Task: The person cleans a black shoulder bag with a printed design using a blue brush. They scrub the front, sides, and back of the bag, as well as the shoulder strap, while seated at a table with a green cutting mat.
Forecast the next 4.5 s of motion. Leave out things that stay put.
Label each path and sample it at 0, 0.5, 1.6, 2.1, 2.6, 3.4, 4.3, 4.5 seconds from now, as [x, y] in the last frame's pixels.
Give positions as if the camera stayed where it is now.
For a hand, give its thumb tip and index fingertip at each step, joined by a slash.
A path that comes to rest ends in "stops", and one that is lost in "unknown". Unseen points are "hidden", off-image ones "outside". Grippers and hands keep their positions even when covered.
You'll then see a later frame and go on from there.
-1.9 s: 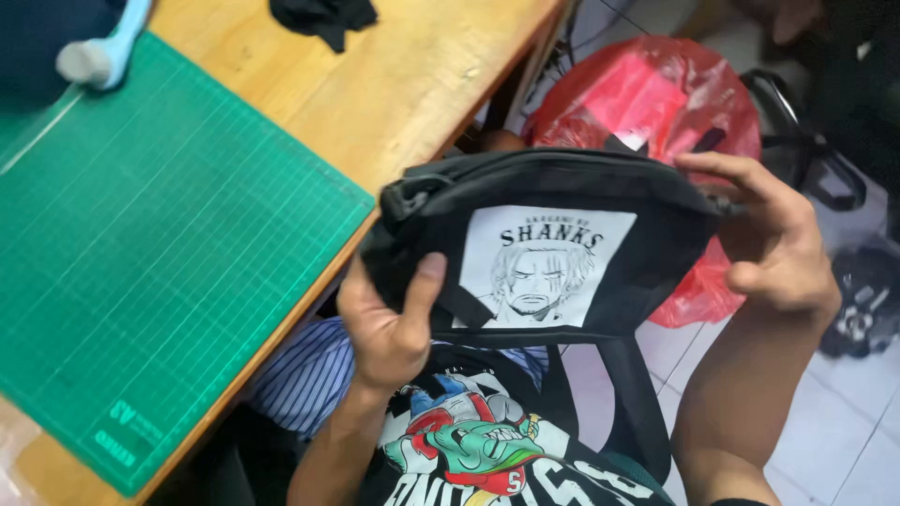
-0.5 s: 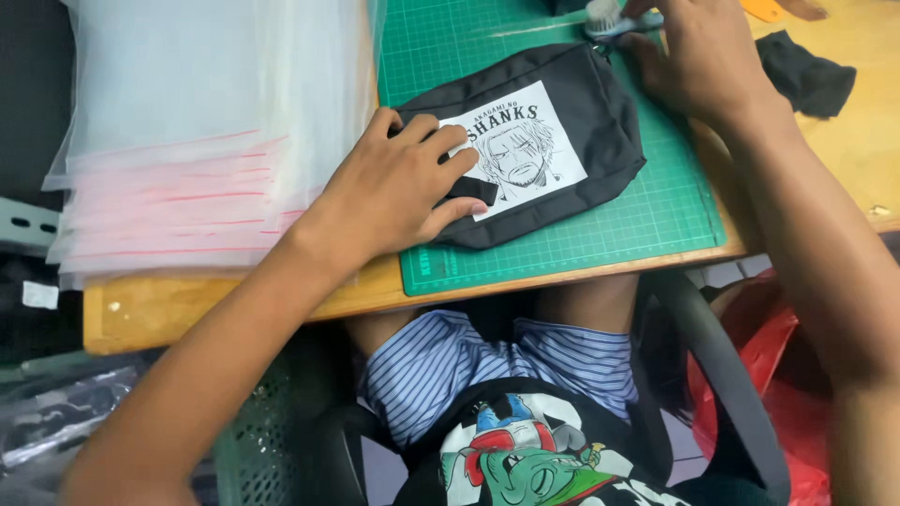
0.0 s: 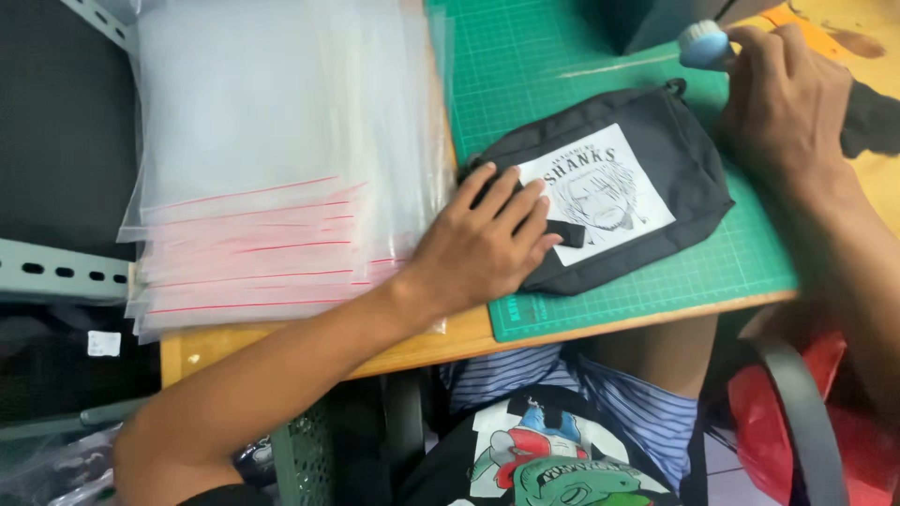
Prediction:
black shoulder bag with white print: [602, 190] [581, 182] [594, 183] [591, 172] [593, 164] [601, 174] [607, 165] [607, 155]
light blue brush: [724, 53] [525, 142] [613, 84] [564, 64] [594, 19] [649, 44] outside [653, 20]
left hand: [560, 236]/[542, 204] [566, 233]/[528, 238] [575, 228]/[535, 232] [572, 212]/[533, 222] [568, 208]/[538, 207] [565, 216]/[536, 217] [563, 228]/[541, 213] [542, 182]/[499, 214]
right hand: [742, 51]/[740, 34] [601, 176]/[591, 132] [606, 134]/[595, 110] [600, 161]/[572, 144] [630, 148]/[598, 127] [650, 164]/[613, 154] [689, 101]/[672, 82] [656, 140]/[628, 130]

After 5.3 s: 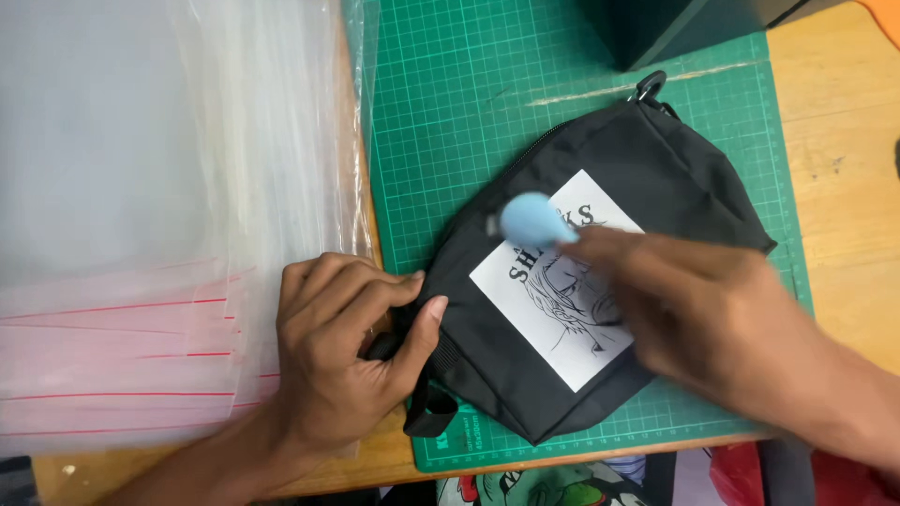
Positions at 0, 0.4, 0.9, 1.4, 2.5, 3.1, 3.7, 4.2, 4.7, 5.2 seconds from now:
black shoulder bag with white print: [579, 274] [589, 282] [585, 277] [583, 277] [590, 272] [599, 272] [602, 272] [574, 265] [532, 211] [529, 205]
light blue brush: [560, 233] [560, 249] [542, 257] [540, 253] [547, 386] [558, 313] [561, 422] [597, 263] [548, 343] [636, 272]
left hand: [439, 296]/[420, 299] [430, 288]/[416, 316] [424, 285]/[417, 313] [423, 287]/[419, 307] [433, 321]/[439, 282] [482, 355]/[443, 268] [434, 334]/[464, 278] [496, 378]/[455, 310] [460, 331]/[453, 326] [487, 350]/[459, 329]
right hand: [620, 282]/[578, 246] [630, 278]/[580, 252] [617, 281]/[567, 262] [611, 285]/[567, 273] [574, 394]/[554, 376] [575, 327]/[565, 328] [598, 423]/[569, 415] [597, 309]/[577, 301] [604, 365]/[554, 342] [756, 225]/[707, 201]

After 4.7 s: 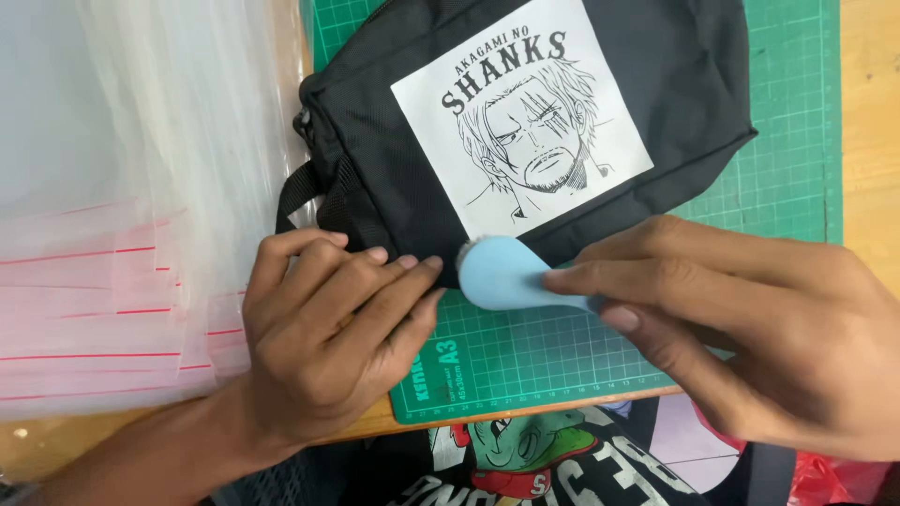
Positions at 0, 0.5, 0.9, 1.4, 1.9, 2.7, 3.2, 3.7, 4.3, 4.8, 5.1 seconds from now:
black shoulder bag with white print: [527, 119] [523, 112] [514, 105] [489, 120] [474, 147] [412, 99] [415, 102] [411, 95] [409, 91] [405, 96] [396, 103]
light blue brush: [546, 284] [649, 196] [743, 156] [836, 17] [722, 229] [576, 258] [609, 243] [577, 235] [685, 136] [591, 229] [626, 156]
left hand: [441, 272]/[432, 267] [473, 293]/[439, 270] [435, 259]/[436, 261] [456, 262]/[474, 236] [502, 354]/[509, 306] [454, 272]/[441, 256] [415, 259]/[413, 277] [414, 256]/[412, 281] [419, 256]/[417, 277] [383, 239]/[395, 272] [375, 238]/[392, 261]
right hand: [614, 309]/[553, 282] [806, 131]/[747, 102] outside/[815, 107] outside [751, 250]/[711, 203] [608, 268]/[593, 239] [651, 264]/[635, 223] [617, 251]/[613, 214] [695, 172]/[699, 139] [615, 258]/[606, 210] [640, 198]/[643, 161]

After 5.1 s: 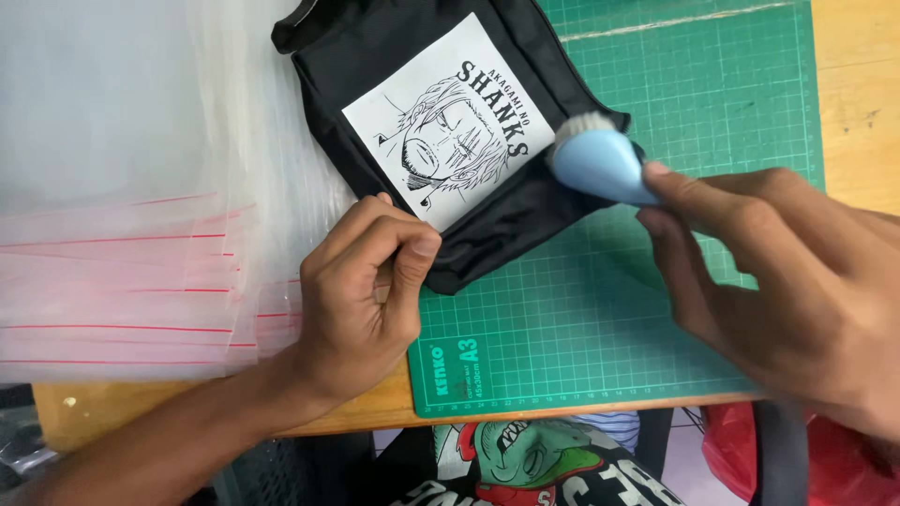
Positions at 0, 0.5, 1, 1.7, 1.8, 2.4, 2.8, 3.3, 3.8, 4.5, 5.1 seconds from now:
black shoulder bag with white print: [450, 126] [455, 126] [529, 171] [618, 250] [611, 222] [608, 167] [612, 169] [628, 182] [658, 175] [710, 279] [662, 203]
light blue brush: [633, 180] [629, 204] [624, 234] [606, 165] [636, 118] [570, 268] [523, 241] [584, 224] [597, 302] outside [862, 314]
left hand: [423, 232]/[433, 256] [468, 267]/[456, 259] [512, 336]/[496, 322] [527, 365]/[510, 351] [512, 323]/[500, 315] [459, 244]/[432, 200] [465, 255]/[431, 195] [495, 288]/[463, 217] [506, 312]/[500, 228] [778, 452]/[765, 443] [643, 320]/[638, 322]
right hand: [645, 215]/[647, 183] [640, 233]/[636, 200] [649, 249]/[634, 210] [629, 175]/[620, 155] [641, 149]/[634, 128] [589, 272]/[576, 248] [551, 262]/[536, 216] [560, 270]/[614, 209] [572, 320]/[609, 299] [710, 326]/[895, 367] [655, 302]/[797, 341]

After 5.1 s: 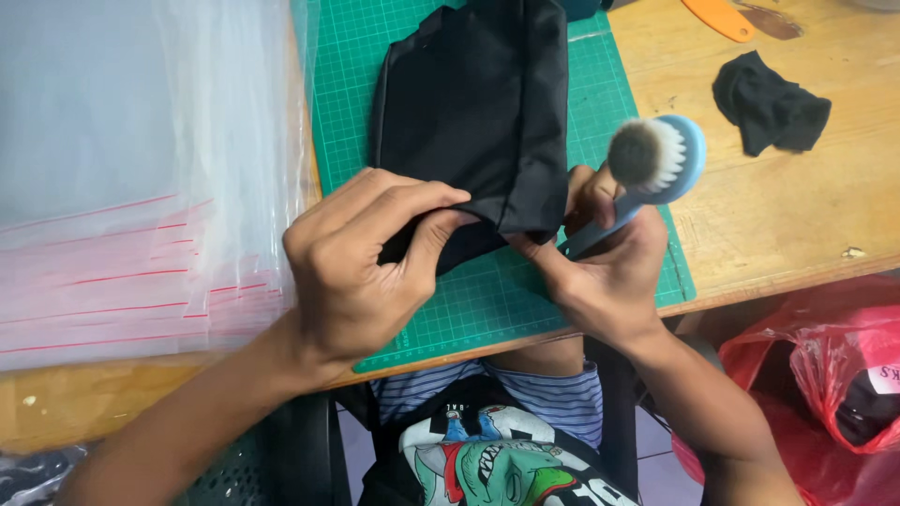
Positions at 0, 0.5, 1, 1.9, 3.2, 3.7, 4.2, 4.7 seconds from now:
black shoulder bag with white print: [471, 126] [485, 148] [498, 175] [493, 188] [507, 196] [518, 178] [550, 145] [603, 151]
light blue brush: [630, 197] [643, 160] [618, 175] [636, 182] [701, 197] [743, 231] [740, 226] [718, 196]
left hand: [465, 199]/[460, 199] [484, 248]/[468, 267] [509, 172]/[485, 156] [573, 193]/[524, 199] [627, 203]/[602, 196] [650, 179]/[592, 196] [617, 231]/[558, 180] [597, 204]/[554, 189]
right hand: [510, 223]/[597, 224] [558, 223]/[614, 210] [520, 251]/[569, 236] [583, 228]/[595, 223] [628, 212]/[637, 230] [662, 219]/[670, 256] [605, 213]/[678, 242] [568, 227]/[611, 219]

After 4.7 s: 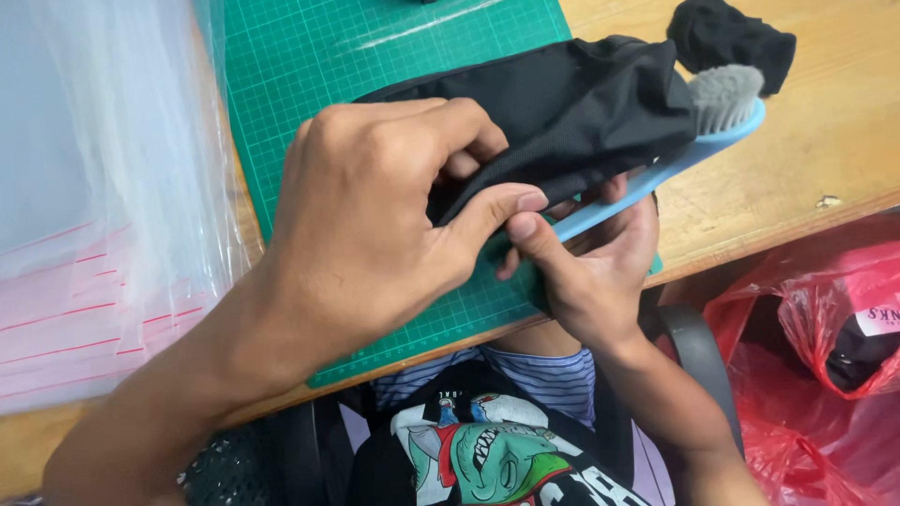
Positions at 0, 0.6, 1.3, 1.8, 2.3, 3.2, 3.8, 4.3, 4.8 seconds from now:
black shoulder bag with white print: [534, 126] [549, 104] [576, 83] [558, 82] [533, 90] [458, 118] [439, 127] stops
light blue brush: [668, 164] [710, 177] [673, 169] [633, 159] [634, 159] [506, 218] [622, 213] [614, 214] [624, 199]
left hand: [530, 189]/[479, 178] [511, 223]/[468, 166] [547, 183]/[480, 169] [506, 173]/[461, 160] [508, 218]/[426, 202] [418, 251]/[384, 220] [388, 239]/[377, 255] [396, 240]/[389, 256] [403, 245]/[394, 246]
right hand: [510, 214]/[559, 199] [545, 178]/[628, 201] [535, 193]/[610, 199] [505, 222]/[572, 204] [498, 225]/[578, 204] [509, 258]/[520, 252] [614, 235]/[630, 219] [611, 225]/[625, 219] [622, 221]/[633, 205]

